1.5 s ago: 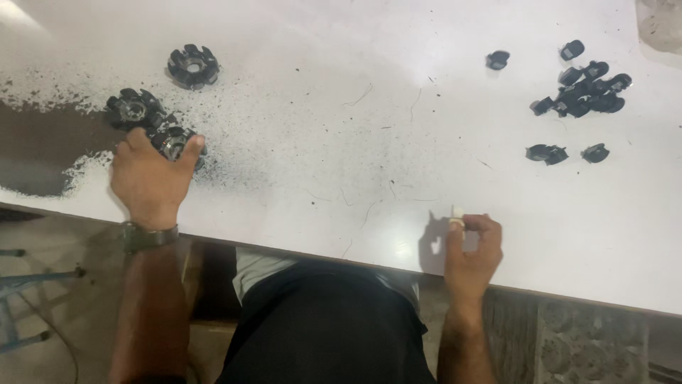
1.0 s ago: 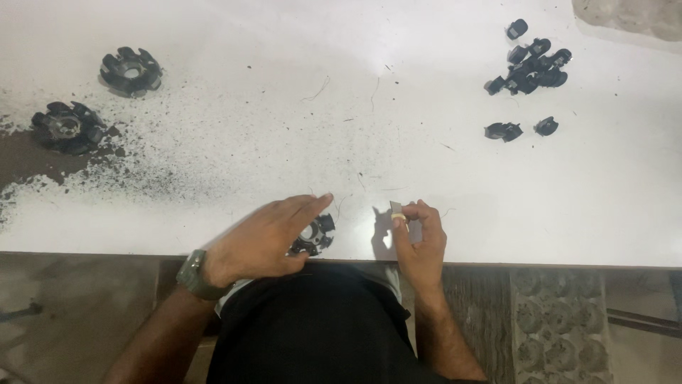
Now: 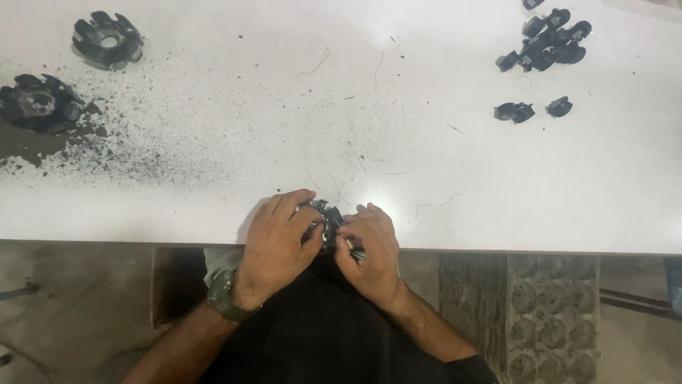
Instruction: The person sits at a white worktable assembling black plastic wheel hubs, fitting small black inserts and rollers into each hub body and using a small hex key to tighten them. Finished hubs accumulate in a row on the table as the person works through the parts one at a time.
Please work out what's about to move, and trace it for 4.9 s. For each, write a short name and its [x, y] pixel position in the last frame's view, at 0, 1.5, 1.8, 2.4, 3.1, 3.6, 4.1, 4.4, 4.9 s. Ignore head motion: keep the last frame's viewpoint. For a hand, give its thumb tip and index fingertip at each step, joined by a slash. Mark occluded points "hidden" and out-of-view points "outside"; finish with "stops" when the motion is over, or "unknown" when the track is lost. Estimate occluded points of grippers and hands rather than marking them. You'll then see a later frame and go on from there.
small hand tool with pale handle: [351, 245] [337, 241] [339, 242] [347, 230] [342, 239] [338, 242] [333, 237] [422, 195] [383, 196]
black toothed wheel hub: [322, 225] [321, 221] [318, 226] [320, 228] [325, 230] [323, 230] [323, 229] [420, 171] [490, 125]
black toothed wheel hub: [108, 41] [108, 41] [108, 41] [108, 41] [108, 41] [108, 41] [108, 41] [108, 41] [229, 101]
left hand: [319, 228]/[317, 217] [311, 223]/[307, 222] [301, 219]/[293, 211] [309, 229]/[310, 220] [314, 223]/[312, 211] [306, 229]/[305, 216] [304, 232]/[302, 226] [159, 72]/[71, 14] [240, 137]/[236, 51]
right hand: [340, 236]/[344, 229] [329, 236]/[331, 229] [334, 237]/[338, 229] [339, 228]/[345, 221] [333, 235]/[336, 229] [328, 238]/[334, 232] [328, 235]/[330, 227] [415, 197]/[422, 194] [382, 200]/[386, 196]

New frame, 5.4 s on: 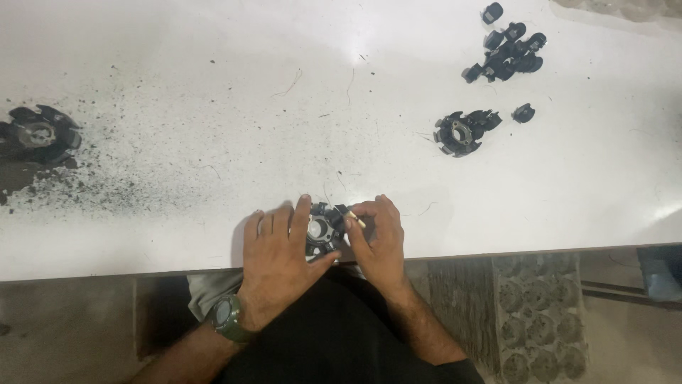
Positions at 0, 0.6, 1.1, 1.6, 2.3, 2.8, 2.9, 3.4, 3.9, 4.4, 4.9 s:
small hand tool with pale handle: [355, 218] [349, 227] [347, 237] [341, 234] [342, 233] [335, 236] [333, 237] [344, 231] [343, 238] [334, 242] [332, 246]
left hand: [335, 257]/[304, 197] [286, 249]/[285, 237] [324, 232]/[320, 216] [318, 230]/[317, 221] [319, 225]/[315, 220] [311, 228]/[308, 225] [311, 227]/[308, 226] [307, 221]/[306, 211] [312, 227]/[308, 220] [304, 233]/[300, 225] [303, 229]/[298, 227]
right hand: [350, 219]/[356, 213] [344, 224]/[351, 218] [342, 237]/[348, 228] [336, 232]/[340, 225] [335, 232]/[340, 224] [329, 234]/[330, 227] [329, 236]/[330, 229] [337, 229]/[342, 223] [336, 236]/[341, 229] [327, 240]/[331, 233] [325, 242]/[330, 236]

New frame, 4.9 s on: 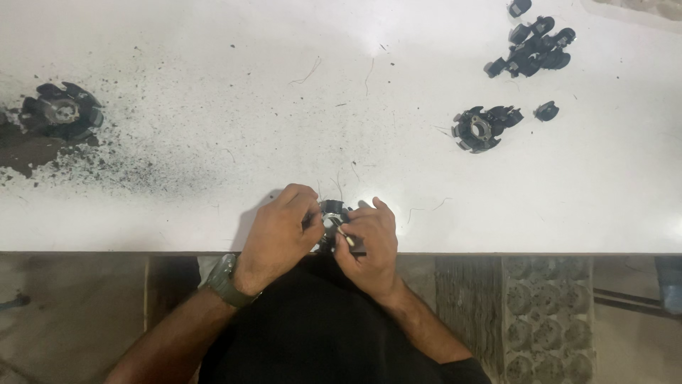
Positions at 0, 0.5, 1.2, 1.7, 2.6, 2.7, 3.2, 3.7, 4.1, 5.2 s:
small hand tool with pale handle: [346, 238] [344, 236] [336, 236] [405, 213] [347, 224] [338, 224] [329, 228] [326, 225] [325, 234] [319, 233]
black toothed wheel hub: [330, 225] [330, 224] [327, 226] [392, 206] [442, 180] stops
black toothed wheel hub: [62, 112] [62, 112] [62, 112] [62, 112] [309, 232] [310, 235] [304, 232] [298, 227] [301, 224] [300, 220]
left hand: [318, 219]/[314, 216] [314, 220]/[311, 212] [309, 227]/[307, 217] [210, 128]/[159, 101] [321, 235]/[310, 210] [320, 242]/[305, 219] [308, 237]/[296, 220] [291, 252]/[286, 231] [300, 228]/[295, 219] [299, 221]/[291, 220]
right hand: [339, 233]/[344, 228] [337, 230]/[342, 225] [328, 233]/[332, 226] [395, 208]/[403, 205] [347, 226]/[351, 220] [337, 227]/[342, 221] [322, 227]/[326, 222] [318, 226]/[323, 219] [319, 233]/[323, 223] [312, 231]/[315, 222]

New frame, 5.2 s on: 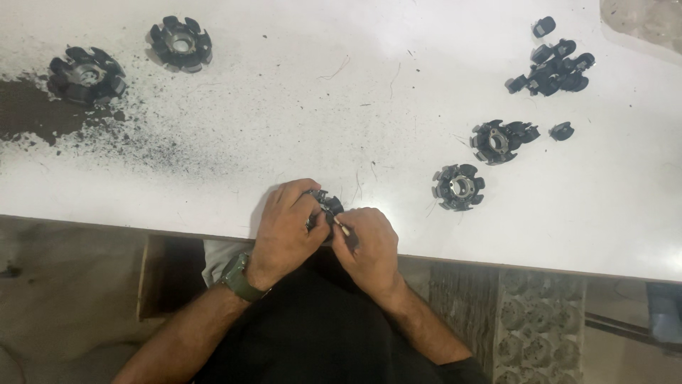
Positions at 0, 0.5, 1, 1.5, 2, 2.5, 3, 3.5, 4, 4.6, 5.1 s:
small hand tool with pale handle: [343, 227] [357, 222] [352, 219] [352, 218] [353, 217] [349, 223] [345, 224] [335, 228] [332, 224] [410, 220] [460, 201]
black toothed wheel hub: [321, 214] [318, 218] [325, 222] [322, 219] [323, 219] [325, 220] [324, 220] [324, 219] [325, 220] [393, 210] [440, 194]
black toothed wheel hub: [179, 44] [179, 44] [179, 44] [179, 44] [179, 44] [179, 44] [179, 44] [179, 44] [179, 44] [179, 44] [283, 110]
left hand: [321, 215]/[315, 212] [306, 208]/[296, 201] [321, 215]/[318, 201] [314, 213]/[315, 207] [327, 214]/[326, 206] [323, 209]/[323, 199] [310, 210]/[313, 194] [309, 215]/[309, 198] [311, 219]/[309, 208] [240, 85]/[193, 42] [288, 147]/[282, 62]
right hand: [335, 225]/[341, 216] [347, 220]/[354, 212] [345, 218]/[350, 210] [345, 216]/[350, 208] [346, 216]/[352, 209] [341, 222]/[348, 213] [335, 223]/[342, 214] [329, 225]/[334, 218] [325, 223]/[328, 220] [399, 214]/[405, 211] [454, 200]/[463, 195]

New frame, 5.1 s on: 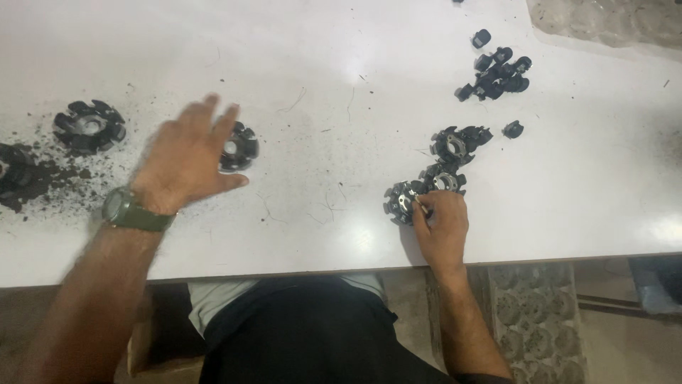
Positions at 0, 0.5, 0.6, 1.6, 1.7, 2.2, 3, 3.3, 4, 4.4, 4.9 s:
small hand tool with pale handle: [422, 207] [419, 210] [402, 219] [328, 235] [330, 237] [322, 240] [321, 238] [320, 236] [317, 240] [316, 241] [324, 229]
black toothed wheel hub: [233, 147] [305, 238] [304, 242] [298, 240] [303, 240] [300, 235] [299, 233] [301, 231] [297, 235] stops
left hand: [250, 179]/[233, 102] [331, 262]/[297, 206] [331, 266]/[296, 208] [293, 266]/[297, 244] [307, 248]/[312, 228] [299, 235]/[296, 223] [301, 238]/[297, 232] [302, 229]/[298, 227] [295, 234]/[291, 234] [295, 235]/[290, 235] [288, 233]/[285, 226]
right hand: [417, 207]/[424, 202] [411, 212]/[419, 207] [395, 219]/[402, 213] [321, 239]/[329, 232] [323, 238]/[329, 231] [316, 238]/[321, 232] [315, 237]/[318, 228] [315, 237]/[318, 228] [310, 240]/[315, 232] [310, 242]/[314, 237] [316, 229]/[323, 223]

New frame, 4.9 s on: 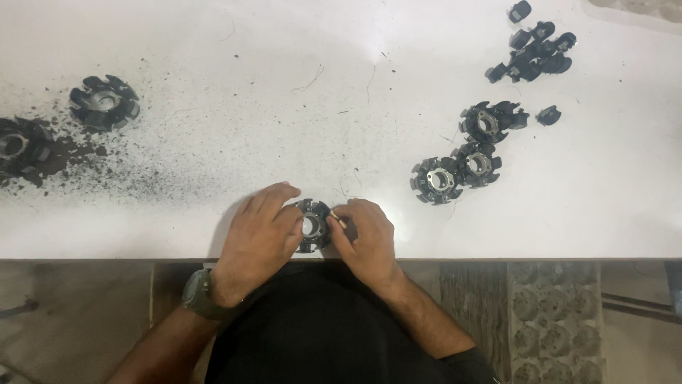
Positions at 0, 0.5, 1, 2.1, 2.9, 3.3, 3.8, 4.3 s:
small hand tool with pale handle: [338, 220] [333, 229] [328, 228] [415, 217] [379, 211] [328, 210] [325, 221] [320, 218]
black toothed wheel hub: [307, 225] [313, 229] [312, 228] [398, 211] [436, 181] stops
black toothed wheel hub: [104, 102] [104, 102] [104, 102] [96, 102] [301, 217] [300, 213] stops
left hand: [300, 222]/[297, 215] [304, 221]/[300, 216] [302, 219]/[296, 216] [140, 96]/[57, 66] [314, 251]/[297, 187] [287, 224]/[277, 225] [300, 216]/[296, 202] [299, 220]/[296, 214]
right hand: [330, 219]/[337, 213] [327, 232]/[332, 224] [322, 230]/[326, 224] [404, 214]/[414, 212] [378, 216]/[382, 208] [322, 213]/[323, 202] [320, 222]/[322, 211] [315, 218]/[316, 209]

